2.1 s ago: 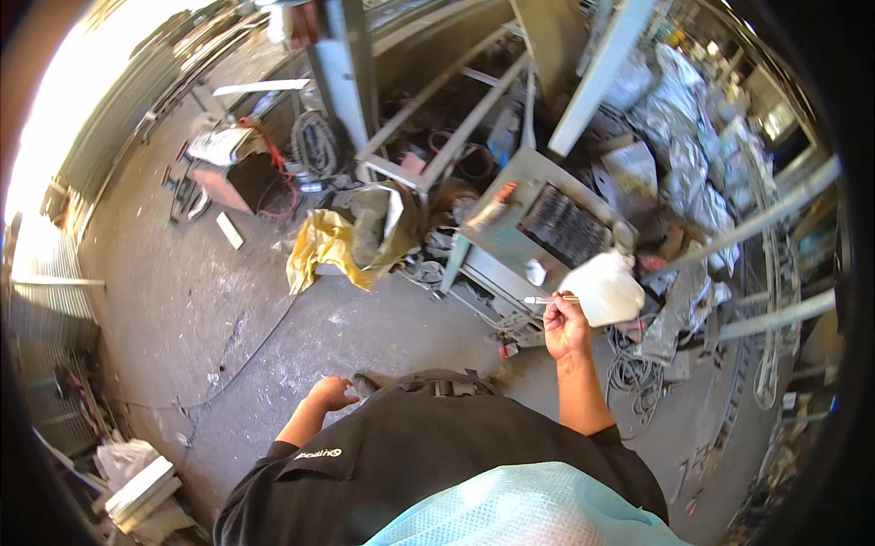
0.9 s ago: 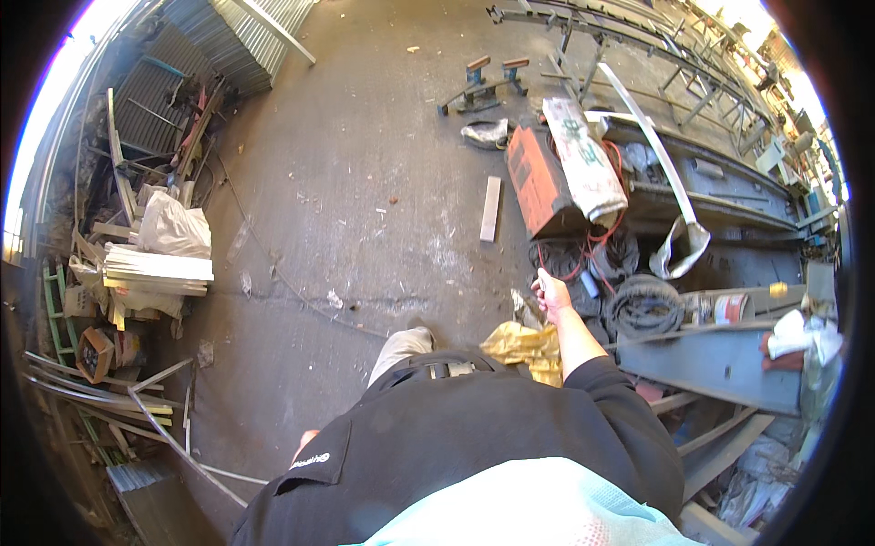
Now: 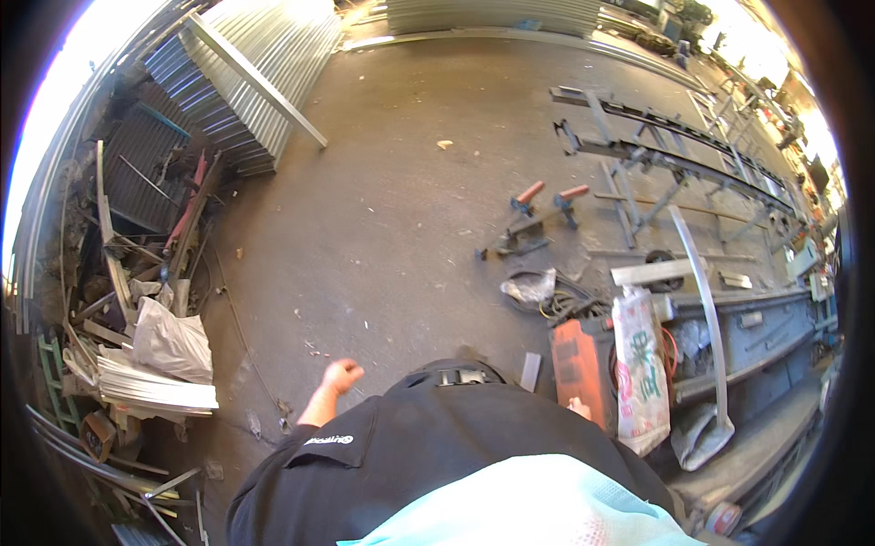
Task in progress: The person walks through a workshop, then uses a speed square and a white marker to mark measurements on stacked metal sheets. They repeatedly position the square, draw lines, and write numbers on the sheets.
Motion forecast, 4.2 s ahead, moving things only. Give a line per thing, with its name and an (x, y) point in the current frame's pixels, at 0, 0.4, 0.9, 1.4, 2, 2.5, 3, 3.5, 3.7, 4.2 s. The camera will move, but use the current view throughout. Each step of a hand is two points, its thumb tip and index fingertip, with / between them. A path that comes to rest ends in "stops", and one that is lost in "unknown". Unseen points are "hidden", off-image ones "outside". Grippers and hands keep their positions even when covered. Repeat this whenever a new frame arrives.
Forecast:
white marker pen: (570, 326) (557, 237) (530, 169) (528, 57) (582, 92) (626, 80) (651, 93) (669, 103) (686, 90) hidden
left hand: (363, 373)/(356, 368) (342, 365)/(334, 373) (384, 126)/(380, 126) (407, 121)/(398, 127) (509, 45)/(505, 46) (531, 56)/(525, 58) (586, 51)/(580, 50) (604, 50)/(601, 52) (608, 50)/(603, 51) (659, 52)/(657, 52)
right hand: (573, 397)/(562, 409) (556, 225)/(554, 238) (530, 164)/(523, 171) (526, 54)/(524, 61) (585, 90)/(578, 92) (625, 76)/(622, 81) (636, 117)/(631, 124) (669, 102)/(666, 103) (686, 89)/(684, 90) (682, 109)/(679, 113)

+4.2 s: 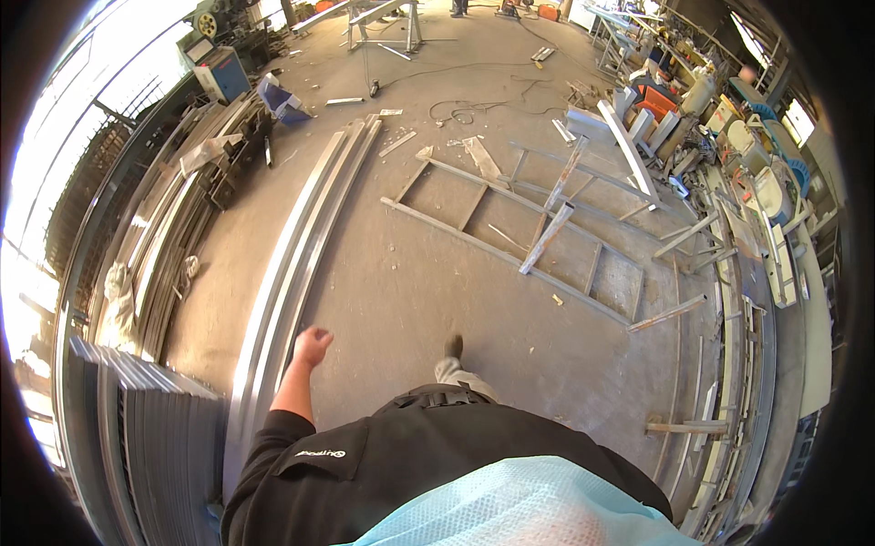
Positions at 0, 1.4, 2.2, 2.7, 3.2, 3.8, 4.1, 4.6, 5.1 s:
white marker pen: hidden hidden hidden (519, 75) (527, 60) (534, 46) (540, 26) (539, 19) (537, 14)
left hand: (331, 336)/(324, 333) (366, 144)/(359, 150) (408, 53)/(403, 56) (403, 65)/(396, 70) (433, 43)/(428, 46) (451, 32)/(446, 34) (454, 26)/(449, 30) (480, 4)/(477, 6) (473, 10)/(469, 12)
right hand: (545, 421)/(547, 433) (510, 183)/(515, 192) (508, 120)/(509, 126) (519, 75)/(517, 75) (521, 63)/(522, 66) (532, 47)/(532, 47) (539, 27)/(539, 27) (534, 35)/(535, 34) (535, 14)/(536, 15)

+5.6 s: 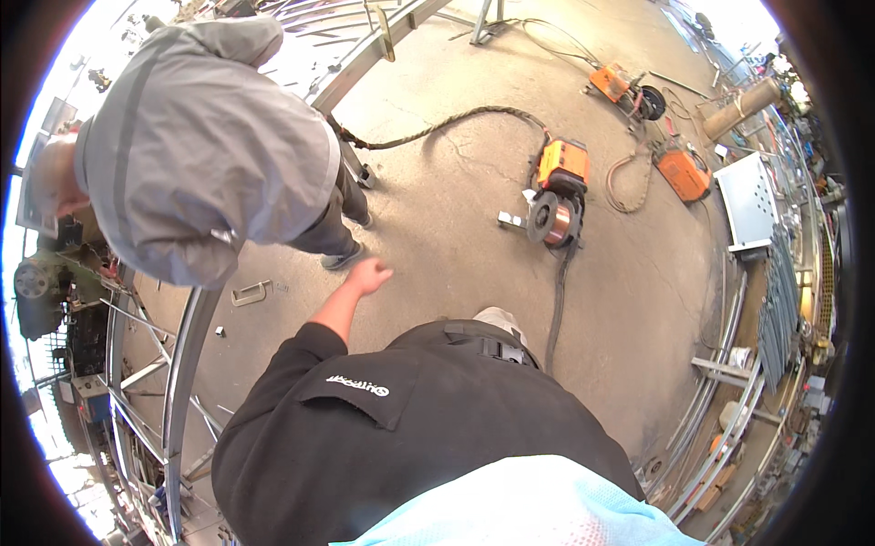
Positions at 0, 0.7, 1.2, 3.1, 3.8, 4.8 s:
white marker pen: (598, 340) (609, 187) hidden (647, 22) hidden hidden
left hand: (388, 276)/(381, 272) (393, 225)/(382, 235) (445, 77)/(436, 82) outside outside outside
right hand: (549, 400)/(550, 407) (604, 186)/(604, 192) (600, 183)/(604, 191) (643, 22)/(643, 24) (640, 28)/(640, 31) (655, 10)/(655, 10)

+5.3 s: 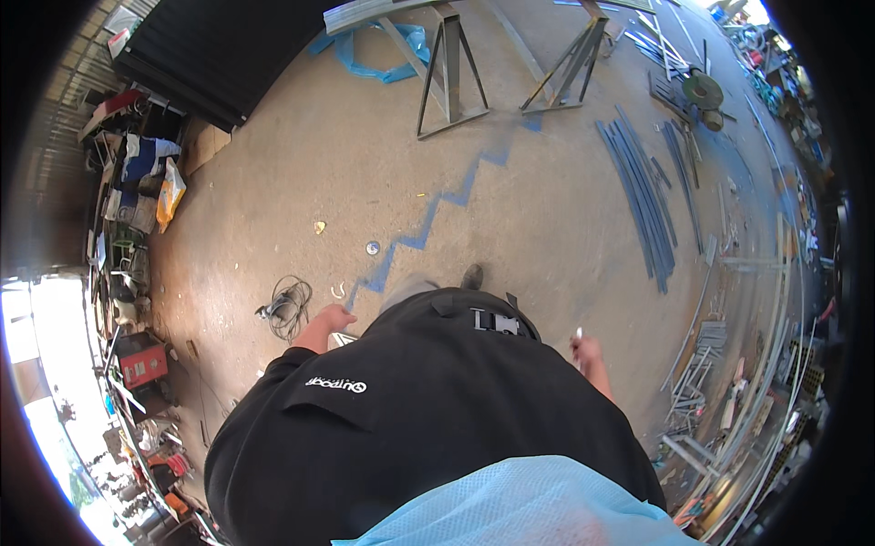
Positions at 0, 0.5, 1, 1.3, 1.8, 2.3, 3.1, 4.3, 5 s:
white marker pen: (577, 337) (600, 227) (601, 179) (593, 113) (590, 123) (581, 117) (515, 28) (459, 43) (460, 43)
left hand: (356, 318)/(346, 318) (373, 253)/(366, 259) (391, 114)/(383, 116) (411, 61)/(404, 61) (418, 15)/(416, 13) (420, 10)/(419, 8) (405, 1)/outside (414, 15)/(414, 10) (416, 18)/(416, 13)
right hand: (572, 338)/(570, 345) (590, 223)/(587, 230) (589, 180)/(590, 185) (583, 115)/(584, 121) (579, 124)/(580, 130) (569, 119)/(570, 126) (503, 29)/(508, 33) (450, 43)/(455, 48) (451, 42)/(458, 47)

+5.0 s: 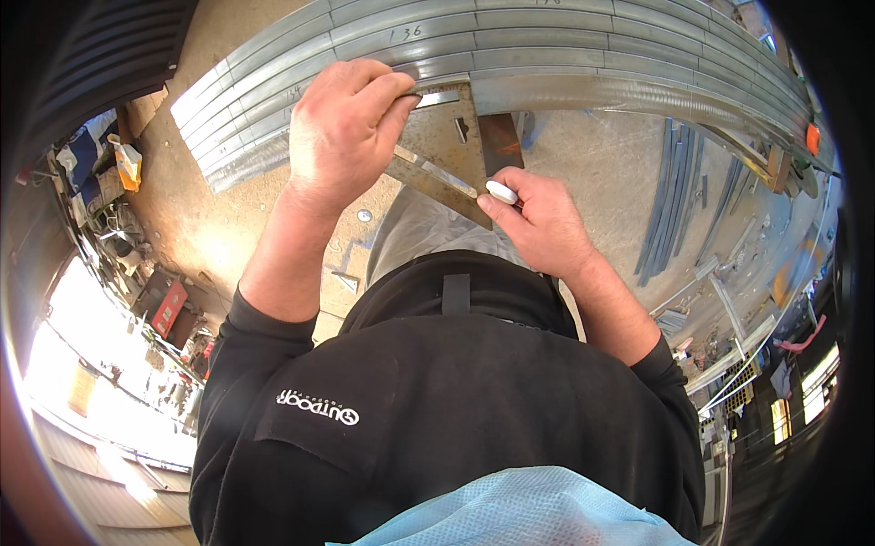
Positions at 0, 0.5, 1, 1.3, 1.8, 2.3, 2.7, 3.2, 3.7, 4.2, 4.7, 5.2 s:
white marker pen: (503, 194) (569, 178) (594, 159) (546, 147) (510, 151) (496, 150) (510, 188) (552, 212) (523, 210) (509, 208) (488, 201) (433, 178)
metal speed square: (443, 143) (442, 145) (441, 145) (442, 145) (445, 146) (443, 146) (442, 146) (387, 169) (321, 170) (329, 166) (333, 170) (337, 172)
left hand: (407, 98)/(406, 83) (410, 98)/(408, 85) (412, 95)/(410, 85) (411, 94)/(410, 82) (413, 94)/(410, 84) (412, 94)/(409, 85) (412, 93)/(409, 84) (355, 120)/(352, 110) (298, 136)/(296, 124) (310, 125)/(309, 115) (313, 122)/(312, 112) (314, 122)/(313, 108)
right hand: (483, 200)/(495, 201) (545, 179)/(537, 185) (587, 162)/(577, 136) (536, 167)/(537, 126) (500, 172)/(498, 131) (483, 175)/(485, 134) (484, 193)/(498, 169) (525, 214)/(538, 189) (501, 216)/(507, 190) (489, 215)/(492, 190) (468, 206)/(468, 180) (425, 191)/(413, 159)

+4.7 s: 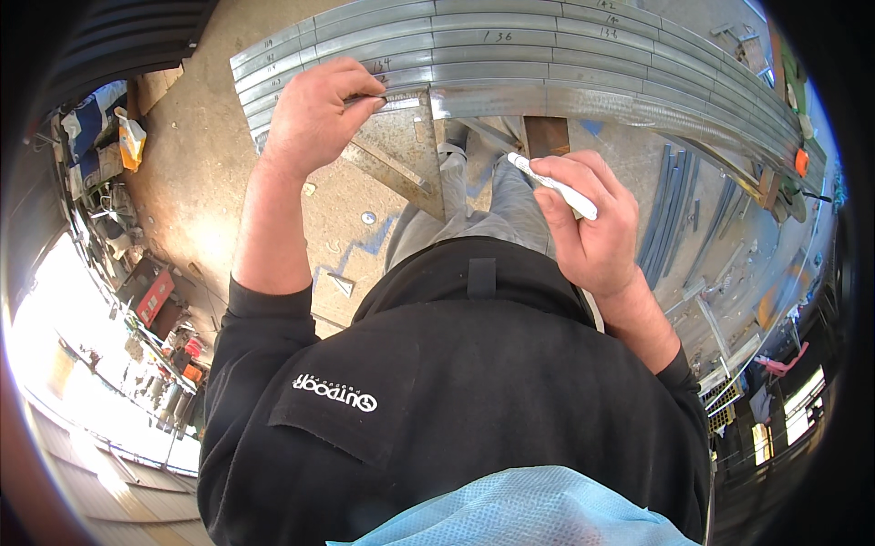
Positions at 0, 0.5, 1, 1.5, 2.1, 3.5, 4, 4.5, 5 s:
white marker pen: (552, 186) (511, 160) (471, 146) (462, 146) (455, 164) (520, 167) (482, 154) (468, 147) (452, 151)
right hand: (534, 189)/(538, 166) (499, 171)/(497, 140) (471, 168)/(451, 133) (469, 170)/(442, 135) (447, 177)/(441, 155) (499, 160)/(514, 158) (464, 151)/(478, 142) (454, 148)/(464, 136) (443, 148)/(451, 141)

